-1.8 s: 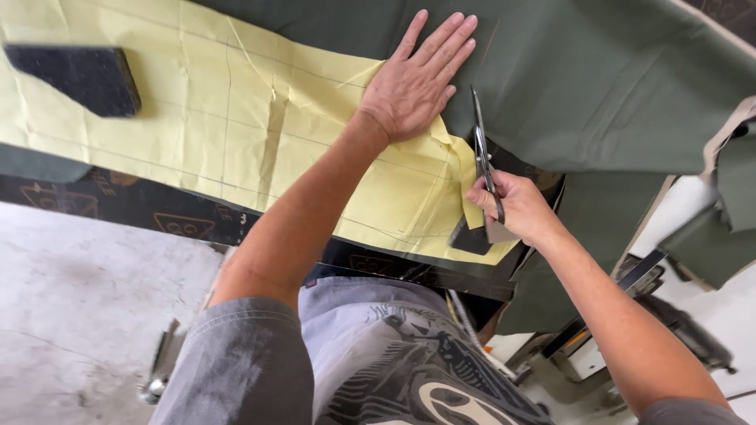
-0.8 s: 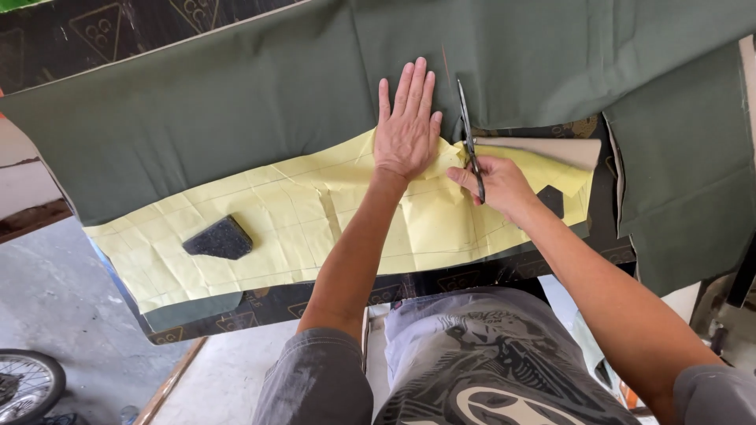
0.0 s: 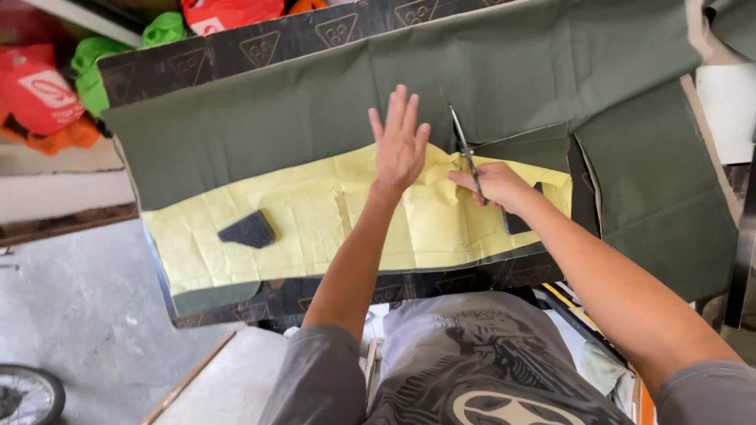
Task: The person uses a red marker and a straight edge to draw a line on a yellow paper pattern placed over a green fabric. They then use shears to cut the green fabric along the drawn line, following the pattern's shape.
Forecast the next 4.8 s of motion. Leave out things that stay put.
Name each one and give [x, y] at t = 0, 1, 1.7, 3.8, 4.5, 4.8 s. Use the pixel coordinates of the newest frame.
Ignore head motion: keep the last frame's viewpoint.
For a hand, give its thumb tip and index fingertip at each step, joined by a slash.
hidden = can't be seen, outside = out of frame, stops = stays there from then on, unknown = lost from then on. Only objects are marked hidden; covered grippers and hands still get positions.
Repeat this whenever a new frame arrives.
metal shears with black handles: [465, 151] [672, 151] [592, 125] hidden [572, 179] [549, 164]
yellow paper pattern: [343, 218] [384, 215] [383, 206] [388, 203] [367, 209] [367, 209]
large dark green fabric: [484, 89] [484, 89] [489, 116] [341, 115] [483, 91] [483, 91]
left hand: [425, 130]/[413, 99] [352, 222]/[326, 204] [353, 221]/[327, 203] [203, 257]/[182, 263] [182, 231]/[156, 226] [415, 154]/[423, 145]
right hand: [448, 174]/[470, 190] [637, 173]/[687, 150] [573, 161]/[595, 140] unknown

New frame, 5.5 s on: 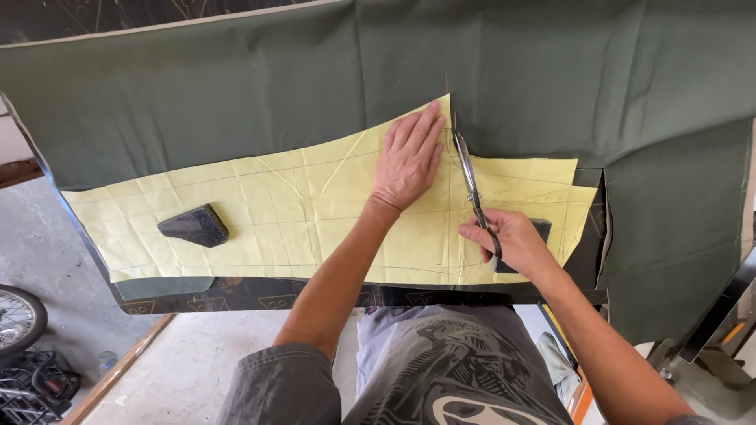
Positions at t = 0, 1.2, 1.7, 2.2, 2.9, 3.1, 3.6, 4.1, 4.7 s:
metal shears with black handles: [474, 196] [477, 174] [461, 155] [460, 156] [459, 157] [456, 164] [466, 128] [489, 87] [501, 71]
yellow paper pattern: [337, 213] [334, 208] [330, 211] [318, 214] stops
left hand: [443, 143]/[445, 115] [427, 132]/[434, 120] [435, 122]/[433, 111] [441, 123]/[443, 105] [441, 123]/[444, 103] [440, 124]/[443, 103] [439, 143]/[438, 117] [435, 151]/[434, 127] [435, 151]/[426, 129]
right hand: [462, 232]/[469, 233] [461, 213]/[473, 202] [439, 190]/[451, 197] [436, 188]/[452, 195] [433, 184]/[447, 195] [432, 194]/[446, 204] [455, 169]/[466, 161] [516, 124]/[529, 103] [535, 104]/[536, 60]

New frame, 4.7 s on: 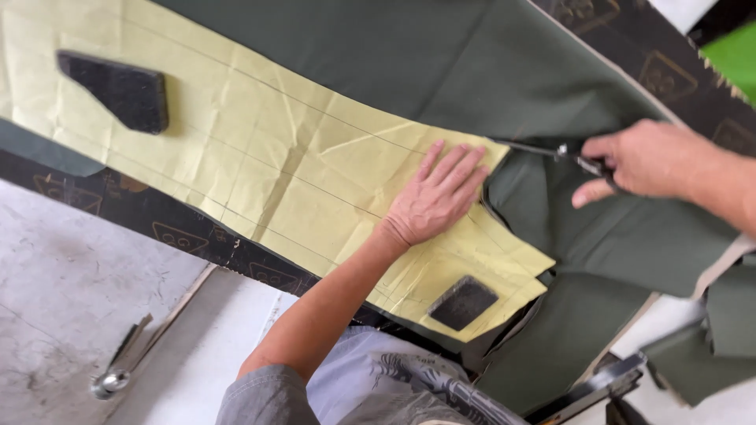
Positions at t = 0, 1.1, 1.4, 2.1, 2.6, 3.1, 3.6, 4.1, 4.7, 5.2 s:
metal shears with black handles: [565, 155] [525, 143] [496, 141] [508, 131] [561, 351] [552, 317] [551, 320] [496, 204] [498, 158] [478, 143]
yellow paper pattern: [289, 171] [289, 171] [289, 171] [289, 171] [308, 167] [295, 173] [296, 172] [227, 178] stops
large dark green fabric: [520, 94] [520, 94] [520, 94] [520, 94] [552, 165] [497, 117] [488, 91] [485, 72] stops
left hand: [475, 187]/[485, 164] [405, 160]/[357, 111] [406, 159]/[356, 111] [394, 171]/[349, 114] outside outside outside [343, 154]/[309, 114] [391, 161]/[330, 108] [392, 164]/[331, 109]
right hand: [578, 203]/[594, 165] [535, 195]/[567, 162] [504, 189]/[538, 162] [519, 191]/[527, 142] [534, 324]/[563, 342] [531, 287]/[564, 321] [534, 291]/[565, 321] [475, 243]/[515, 235] [495, 206]/[521, 174] [481, 193]/[507, 163]

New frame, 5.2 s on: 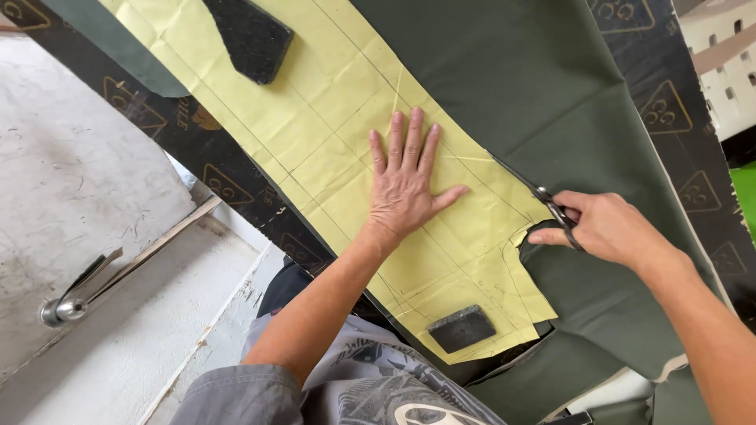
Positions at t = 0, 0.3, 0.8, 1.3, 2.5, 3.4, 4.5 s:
metal shears with black handles: [543, 196] [535, 189] [531, 190] [511, 172] [482, 148] [446, 114] [417, 79]
left hand: [472, 190]/[436, 123] [472, 187]/[438, 121] [469, 184]/[439, 121] [467, 181]/[436, 119] [409, 93]/[356, 22] [402, 92]/[353, 20] outside
right hand: [534, 240]/[562, 222] [524, 234]/[562, 219] [521, 230]/[566, 215] [504, 219]/[525, 203] [471, 193]/[503, 187] [435, 162]/[465, 155] [403, 125]/[437, 117]

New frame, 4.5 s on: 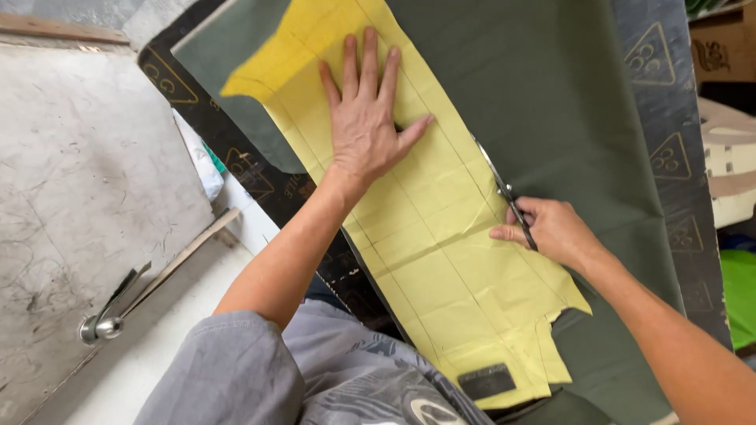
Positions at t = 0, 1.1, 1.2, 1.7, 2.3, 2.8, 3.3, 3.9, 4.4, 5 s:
metal shears with black handles: [506, 194] [488, 160] [487, 158] [476, 144] [464, 121] [451, 105] [432, 78] [406, 41] [401, 32] [368, 8]
left hand: [435, 108]/[396, 36] [371, 55]/outside [370, 52]/outside [371, 47]/outside [370, 40]/outside [367, 39]/outside [363, 36]/outside [359, 37]/outside [352, 42]/outside [350, 41]/outside
right hand: [490, 229]/[517, 226] [471, 206]/[491, 196] [470, 202]/[496, 198] [459, 186]/[488, 182] [448, 172]/[477, 169] [435, 153]/[463, 149] [417, 127]/[444, 126] [387, 102]/[422, 97] [384, 90]/[417, 84] [348, 63]/[382, 68]

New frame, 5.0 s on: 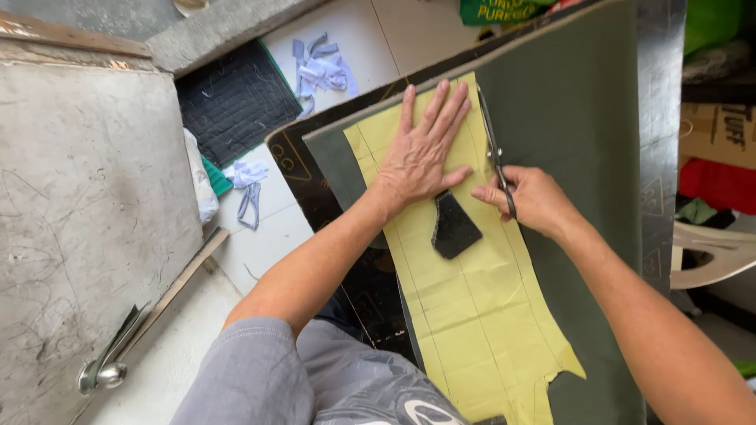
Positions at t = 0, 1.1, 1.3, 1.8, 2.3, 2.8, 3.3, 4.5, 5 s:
metal shears with black handles: [494, 156] [534, 291] [557, 404] outside outside [608, 404] [606, 384] [631, 380] outside
large dark green fabric: [573, 171] [573, 171] [602, 361] [618, 424] outside outside stops
green fabric offcut strip: hidden hidden hidden hidden hidden hidden hidden [635, 291] [630, 307]
left hand: [468, 170]/[470, 99] [489, 124]/[499, 68] [514, 109]/[511, 52] [680, 138]/[696, 104] [623, 361]/[642, 354] [616, 359]/[634, 347] [614, 358]/[635, 345] [589, 368]/[630, 343] [662, 386]/[678, 375]
right hand: [472, 193]/[492, 197] [503, 315]/[512, 319] [531, 403]/[520, 407] outside outside [602, 401]/[580, 409] [596, 382]/[578, 387] [622, 377]/[605, 382] outside

